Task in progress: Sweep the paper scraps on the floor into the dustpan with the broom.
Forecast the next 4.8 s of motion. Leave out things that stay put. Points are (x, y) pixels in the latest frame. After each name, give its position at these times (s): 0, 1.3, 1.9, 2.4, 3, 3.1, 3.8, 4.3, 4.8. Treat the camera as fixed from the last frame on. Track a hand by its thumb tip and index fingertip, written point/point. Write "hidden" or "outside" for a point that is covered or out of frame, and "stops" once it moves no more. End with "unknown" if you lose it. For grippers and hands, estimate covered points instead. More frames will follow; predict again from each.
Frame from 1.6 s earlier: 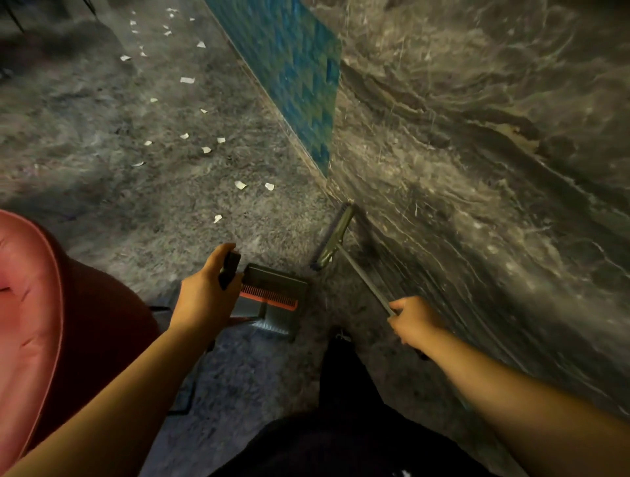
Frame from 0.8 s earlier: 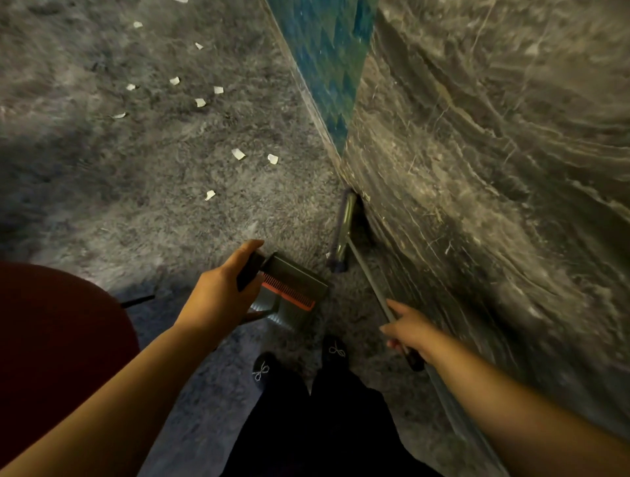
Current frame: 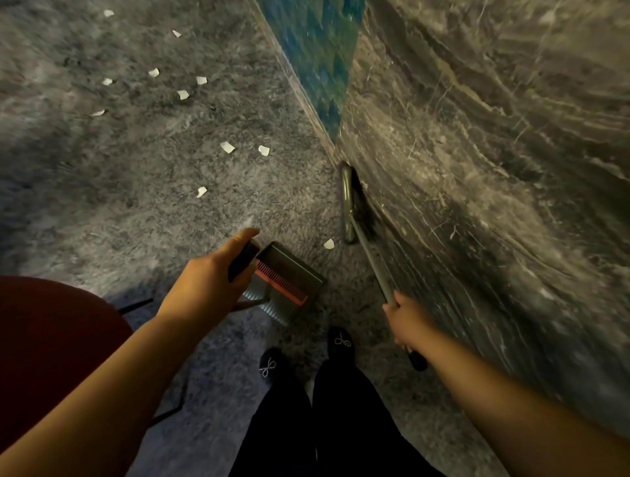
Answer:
broom with metal handle: (358, 232) (287, 237) (173, 165) (125, 87) (111, 116) (104, 129) (133, 53) (205, 27) (141, 41)
green dustpan with orange comb: (282, 283) (229, 288) (90, 230) (68, 143) (42, 126) (38, 130) (42, 86) (78, 20) (68, 7)
small white paper scrap: (329, 244) (245, 268) (135, 222) (112, 169) (99, 162) (97, 164) (99, 122) (127, 71) (123, 67)
left hand: (253, 268)/(254, 226) (192, 275)/(176, 233) (39, 207)/(4, 168) (21, 121)/outside outside outside (6, 52)/outside outside outside
right hand: (386, 302)/(392, 290) (337, 300)/(336, 287) (232, 215)/(228, 211) (182, 113)/(177, 114) (156, 129)/(160, 138) (155, 132)/(158, 141) (182, 85)/(186, 88) (234, 57)/(232, 64) (178, 60)/(182, 68)

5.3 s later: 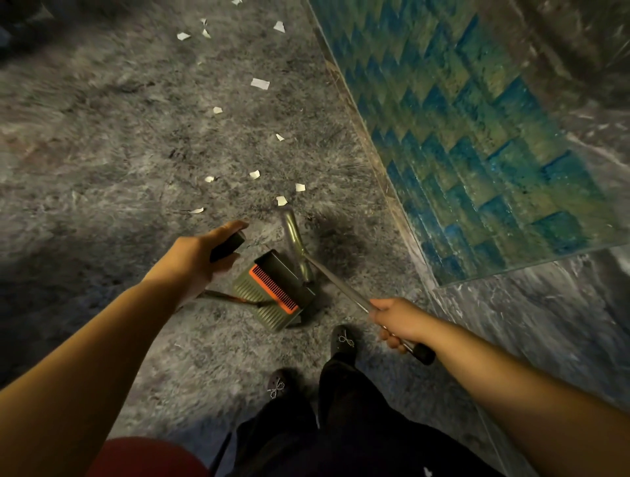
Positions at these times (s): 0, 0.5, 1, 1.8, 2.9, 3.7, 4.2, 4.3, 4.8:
broom with metal handle: (314, 263) (314, 283) (269, 324) (277, 276) (307, 95) (238, 121) (216, 110) (208, 108) (162, 92)
green dustpan with orange comb: (274, 290) (216, 346) (211, 356) (215, 327) (239, 119) (217, 107) (173, 123) (159, 126) (76, 131)
small white paper scrap: (358, 271) (358, 271) (336, 282) (233, 332) (253, 123) (213, 123) (185, 123) (172, 127) (91, 132)
left hand: (233, 254)/(244, 220) (190, 300)/(211, 265) (211, 318)/(226, 282) (171, 294)/(173, 255) (213, 92)/(214, 63) (197, 84)/(196, 55) (137, 108)/(127, 74) (117, 111)/(106, 78) (32, 111)/(21, 82)
right hand: (371, 312)/(363, 300) (358, 335)/(355, 325) (306, 370)/(303, 361) (324, 323)/(318, 315) (336, 116)/(330, 122) (281, 134)/(277, 139) (255, 125)/(253, 131) (246, 123)/(248, 128) (201, 103)/(206, 110)

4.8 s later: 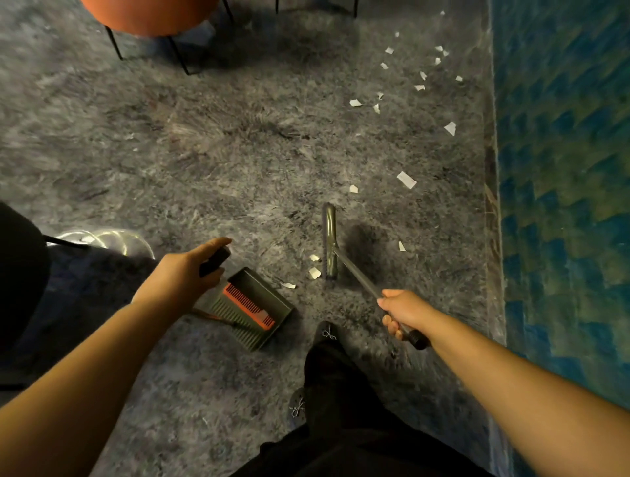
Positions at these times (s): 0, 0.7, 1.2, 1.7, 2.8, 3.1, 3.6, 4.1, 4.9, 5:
broom with metal handle: (343, 258) (299, 236) (242, 257) (295, 240) (260, 225) (230, 230) (212, 227) (319, 199) (464, 174) (469, 170)
green dustpan with orange comb: (249, 308) (237, 255) (210, 273) (230, 243) (170, 244) (161, 246) (159, 245) (241, 197) (418, 133) (425, 131)
left hand: (221, 273)/(226, 237) (228, 205)/(236, 175) (210, 217)/(222, 187) (220, 206)/(233, 173) (154, 211)/(165, 178) (153, 205)/(163, 174) (156, 204)/(166, 172) (236, 161)/(251, 131) (430, 112)/(453, 97) (441, 112)/(467, 99)
right hand: (380, 301)/(378, 296) (329, 269)/(329, 265) (292, 294)/(288, 287) (326, 290)/(323, 285) (287, 258)/(291, 255) (257, 258)/(266, 252) (254, 262)/(261, 254) (338, 243)/(340, 241) (472, 209)/(465, 215) (473, 205)/(464, 210)

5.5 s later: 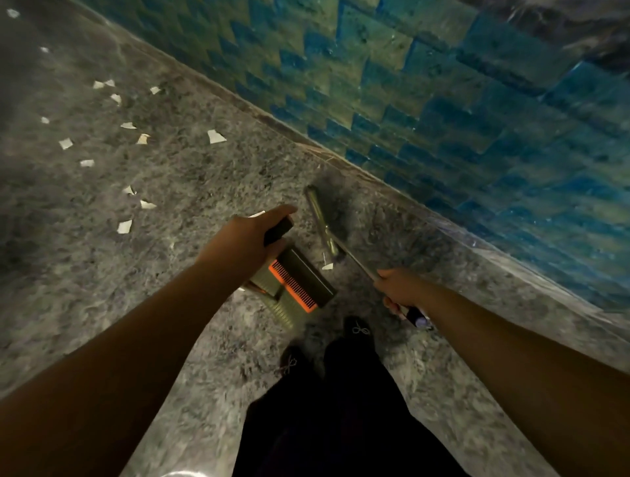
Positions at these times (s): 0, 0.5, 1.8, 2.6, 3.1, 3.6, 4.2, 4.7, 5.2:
broom with metal handle: (338, 243) (323, 244) (189, 284) (153, 290) (211, 168) (222, 133) (188, 161) (136, 134) (56, 126)
green dustpan with orange comb: (292, 288) (307, 286) (124, 390) (104, 374) (140, 237) (151, 171) (153, 157) (88, 160) outside
small white paper scrap: (242, 288) (242, 288) (242, 288) (131, 363) (165, 233) (171, 168) hidden hidden hidden
left hand: (285, 238)/(292, 203) (277, 256)/(281, 214) (66, 373)/(37, 336) (46, 351)/(19, 312) (101, 216)/(82, 175) (119, 141)/(109, 107) (119, 123)/(109, 93) (4, 153)/outside outside
right hand: (377, 282)/(373, 283) (382, 275)/(374, 268) (243, 304)/(242, 289) (228, 296)/(230, 282) (264, 186)/(266, 184) (262, 145)/(263, 151) (241, 152)/(243, 156) (190, 136)/(193, 135) (107, 132)/(114, 135)

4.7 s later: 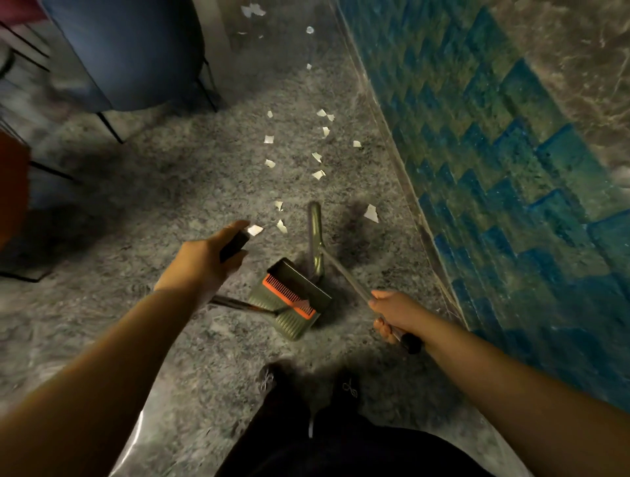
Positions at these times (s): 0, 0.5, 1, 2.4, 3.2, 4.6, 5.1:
broom with metal handle: (331, 259) (284, 209) (266, 165) (189, 175) (200, 161) (182, 174) (237, 143)
green dustpan with orange comb: (288, 298) (192, 244) (175, 191) (155, 171) (141, 183) (145, 180) (179, 159)
left hand: (243, 252)/(242, 216) (159, 205)/(157, 174) (155, 159)/(156, 136) (142, 142)/(140, 118) (124, 161)/(122, 135) (134, 146)/(133, 122) (176, 129)/(181, 103)
right hand: (371, 302)/(372, 288) (313, 245)/(314, 241) (295, 191)/(298, 194) (231, 182)/(233, 184) (231, 181)/(227, 182) (222, 186)/(230, 186) (266, 177)/(272, 176)

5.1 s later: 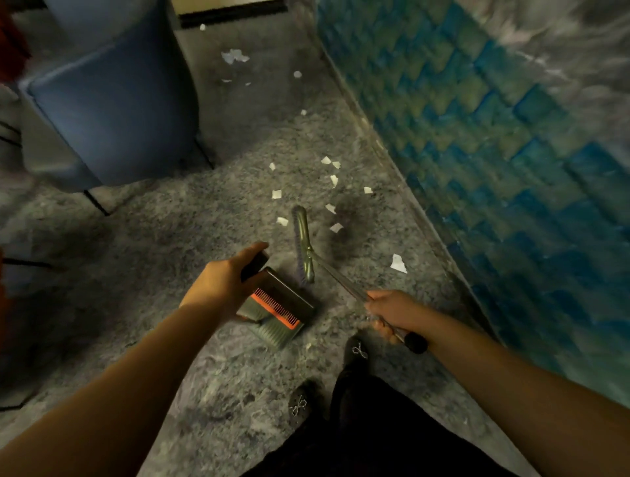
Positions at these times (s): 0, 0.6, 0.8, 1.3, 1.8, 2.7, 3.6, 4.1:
broom with metal handle: (319, 261) (456, 224) (480, 212) (457, 205) (449, 197) (454, 202) (420, 161) (387, 142)
green dustpan with orange comb: (275, 309) (406, 232) (433, 214) (454, 192) (442, 196) (453, 194) (383, 169) (333, 146)
left hand: (266, 271)/(266, 237) (397, 198)/(404, 174) (437, 180)/(442, 163) (457, 160)/(460, 144) (435, 170)/(442, 152) (461, 158)/(470, 143) (358, 137)/(359, 117) (325, 118)/(326, 102)
right hand: (369, 304)/(365, 295) (495, 265)/(490, 266) (515, 243)/(514, 241) (497, 237)/(488, 236) (497, 231)/(486, 231) (503, 237)/(494, 238) (453, 190)/(448, 189) (419, 168)/(414, 169)

